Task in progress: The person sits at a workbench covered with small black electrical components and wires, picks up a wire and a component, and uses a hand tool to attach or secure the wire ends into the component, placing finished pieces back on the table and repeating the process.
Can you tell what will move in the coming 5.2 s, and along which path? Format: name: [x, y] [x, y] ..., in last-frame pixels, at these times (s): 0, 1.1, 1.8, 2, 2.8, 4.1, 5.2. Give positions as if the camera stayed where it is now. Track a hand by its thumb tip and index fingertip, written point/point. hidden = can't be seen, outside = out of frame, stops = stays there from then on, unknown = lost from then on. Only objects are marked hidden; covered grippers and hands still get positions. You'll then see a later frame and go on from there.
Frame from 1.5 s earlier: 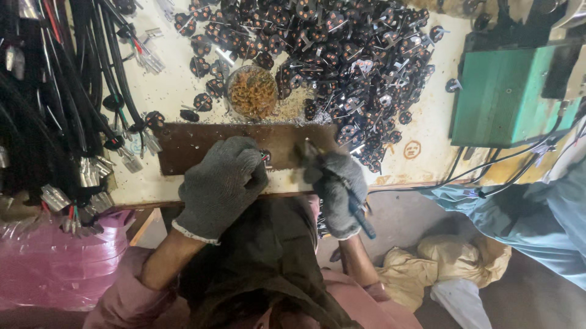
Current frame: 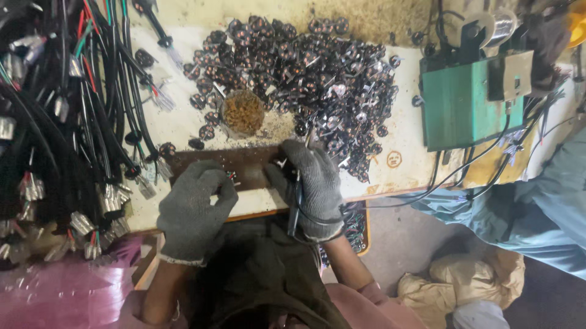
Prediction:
blue-handled soldering iron: [299, 186] [301, 182] [303, 199] [344, 228] [321, 195] [346, 209] [325, 220]
black cable with round socket attached: [224, 179] [226, 178] [226, 179] [235, 183] [289, 113] hidden hidden
black cable with red and green wires: hidden hidden hidden hidden hidden [284, 211] [201, 175]
left hand: [229, 187]/[225, 184] [230, 186]/[226, 182] [228, 191]/[227, 187] [234, 190]/[235, 188] [273, 126]/[259, 107] [252, 250]/[260, 221] [238, 198]/[244, 193]
right hand: [270, 168]/[284, 147] [300, 181]/[284, 154] [288, 183]/[285, 160] [298, 203]/[303, 182] [302, 175]/[297, 160] [331, 180]/[309, 173] [316, 236]/[323, 189]

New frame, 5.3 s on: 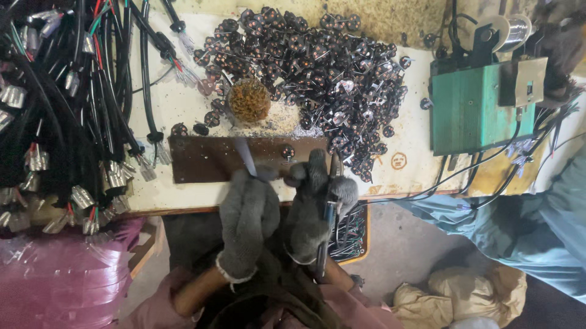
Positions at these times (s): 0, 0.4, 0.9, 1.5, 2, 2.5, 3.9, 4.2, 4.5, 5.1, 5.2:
blue-handled soldering iron: [329, 215] [312, 208] [322, 206] [314, 208] [312, 217] [321, 214] [319, 198] [303, 193] [302, 188] stops
black cable with red and green wires: [249, 166] [275, 187] [258, 195] [264, 203] [254, 197] [267, 209] [236, 176] [239, 175] [250, 177] [251, 170] [251, 170]
round black socket with metal tab: [287, 152] [287, 152] [287, 152] [287, 152] [287, 152] [287, 152] [287, 152] [278, 160] [280, 159] stops
left hand: [255, 183]/[261, 184] [268, 207]/[271, 193] [255, 205]/[257, 197] [258, 215]/[254, 199] [251, 200]/[256, 204] [257, 212]/[261, 201] [236, 175]/[229, 175] [246, 173]/[241, 173] [260, 175]/[257, 170] stops
right hand: [320, 234]/[333, 188] [286, 185]/[296, 179] [291, 190]/[295, 182] [276, 205]/[283, 190] [272, 221]/[289, 193] [275, 213]/[275, 202] [303, 175]/[298, 160] [280, 178]/[290, 160] [280, 172]/[287, 152] [287, 168]/[286, 150] [291, 160]/[287, 148]

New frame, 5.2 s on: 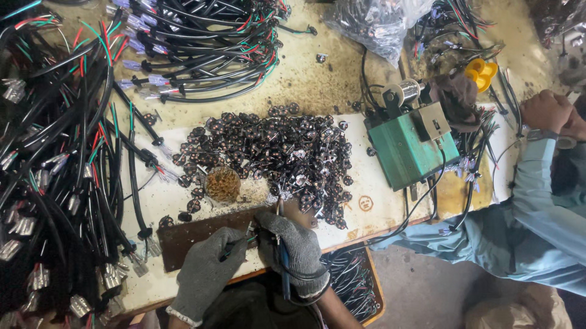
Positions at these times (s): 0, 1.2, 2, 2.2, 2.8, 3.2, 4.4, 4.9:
blue-handled soldering iron: [283, 249] [282, 251] [268, 243] [270, 250] [292, 272] stops
black cable with red and green wires: [234, 245] [218, 254] [223, 248] [221, 251] [229, 253] [231, 255] [240, 259] [242, 259]
round black socket with metal tab: [255, 228] [244, 232] [236, 223] [235, 228] [239, 232] [238, 229] stops
left hand: [244, 245]/[241, 241] [230, 250]/[225, 247] [236, 243]/[230, 240] [237, 246]/[231, 242] [239, 248]/[233, 247] [244, 246]/[236, 246] [251, 250]/[243, 244] [251, 254]/[245, 244]
right hand: [267, 226]/[261, 217] [258, 247]/[257, 227] [242, 238]/[252, 215] [246, 253]/[252, 228] [273, 268]/[276, 251] [272, 268]/[275, 253] [272, 272]/[273, 257] [272, 271]/[274, 258]

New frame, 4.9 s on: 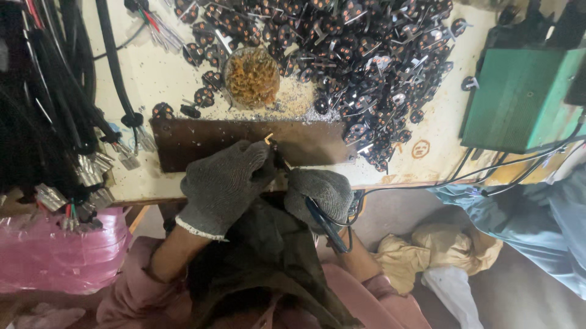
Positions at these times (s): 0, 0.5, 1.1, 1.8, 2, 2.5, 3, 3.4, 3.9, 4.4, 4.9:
blue-handled soldering iron: [311, 204] [312, 196] [314, 199] [312, 199] [310, 199] [367, 239] [313, 179] [303, 176] [303, 189] [314, 189] [320, 183]
black cable with red and green wires: [258, 168] [257, 161] [256, 164] [253, 165] [253, 167] [244, 175] [255, 175] [262, 172] [249, 173] [256, 169] [259, 168]
round black socket with metal tab: [272, 144] [272, 140] [273, 143] [272, 142] [271, 143] [261, 152] [271, 153] [273, 151] [259, 155] [268, 145] [268, 145]
left hand: [271, 165]/[266, 152] [268, 156]/[264, 145] [269, 154]/[264, 146] [267, 155]/[264, 145] [266, 157]/[264, 146] [260, 162]/[255, 156] [266, 168]/[258, 163] [269, 163]/[260, 154] [254, 178]/[251, 167] [255, 175]/[255, 170] [256, 180]/[255, 171]
right hand: [289, 189]/[296, 179] [290, 181]/[298, 173] [291, 186]/[299, 178] [292, 182]/[294, 171] [296, 189]/[296, 175] [343, 198]/[337, 182] [295, 160]/[293, 155] [290, 158]/[289, 141] [286, 175]/[282, 163] [278, 172]/[286, 165] [285, 173]/[289, 153]

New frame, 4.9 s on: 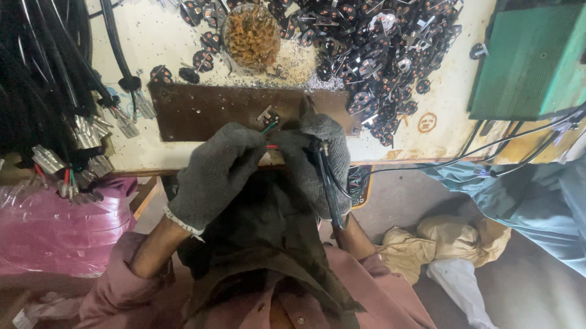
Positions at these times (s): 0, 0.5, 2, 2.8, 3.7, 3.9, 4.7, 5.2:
blue-handled soldering iron: [323, 162] [334, 164] [307, 162] [303, 156] [313, 186] [310, 187] [315, 179] [309, 184]
black cable with red and green wires: [261, 144] [280, 145] [270, 157] [257, 145] [254, 146] [255, 150] [168, 182] [168, 182]
round black socket with metal tab: [269, 118] [285, 129] [273, 136] [270, 127] stops
left hand: [258, 155]/[256, 145] [273, 157]/[276, 152] [261, 153]/[261, 139] [260, 145]/[261, 127] [262, 139]/[255, 136] [266, 142]/[256, 138] [266, 146]/[262, 136] [266, 148]/[263, 137]
right hand: [288, 151]/[292, 132] [291, 156]/[286, 148] [299, 149]/[289, 134] [282, 146]/[282, 125] [294, 174]/[298, 159] [289, 180]/[293, 166] [293, 173]/[297, 159] [292, 172]/[295, 164]

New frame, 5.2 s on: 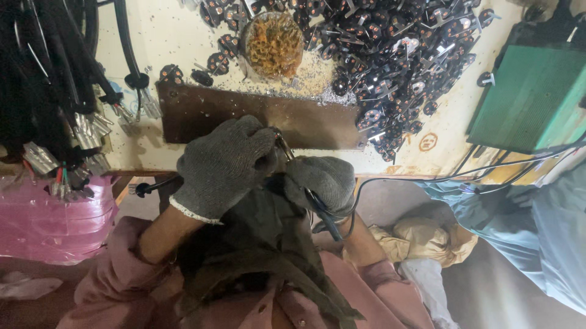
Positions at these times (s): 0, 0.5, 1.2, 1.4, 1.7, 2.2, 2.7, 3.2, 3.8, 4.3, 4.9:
blue-handled soldering iron: [309, 190] [317, 186] [355, 210] [316, 167] [251, 139] [345, 178] [307, 178] [338, 169] [364, 169] [351, 128] [350, 188]
black cable with red and green wires: [167, 182] [166, 182] [130, 189] [136, 187] [131, 189] [152, 183] [152, 182] [176, 180] [295, 65] hidden hidden
round black socket with metal tab: [275, 134] [274, 134] [231, 132] [235, 129] [245, 128] [261, 125] [260, 123] [286, 137] [339, 57] hidden hidden
round black socket with metal tab: [201, 78] [201, 78] [201, 78] [201, 78] [201, 78] [201, 78] [304, 123] [304, 122] [304, 122] [296, 130] hidden
left hand: [270, 153]/[268, 142] [272, 155]/[271, 143] [228, 144]/[226, 138] [229, 143]/[223, 144] [224, 146]/[225, 139] [251, 135]/[247, 137] [253, 139]/[246, 136] [278, 149]/[275, 143] [257, 131]/[249, 116] [282, 135]/[290, 114] [284, 137]/[291, 114]
right hand: [292, 176]/[297, 170] [295, 178]/[300, 167] [332, 167]/[325, 150] [277, 140]/[285, 122] [224, 109]/[213, 83] [316, 149]/[334, 133] [304, 151]/[305, 121] [322, 145]/[328, 131] [361, 144]/[361, 135] [339, 98]/[365, 82] [330, 145]/[343, 141]

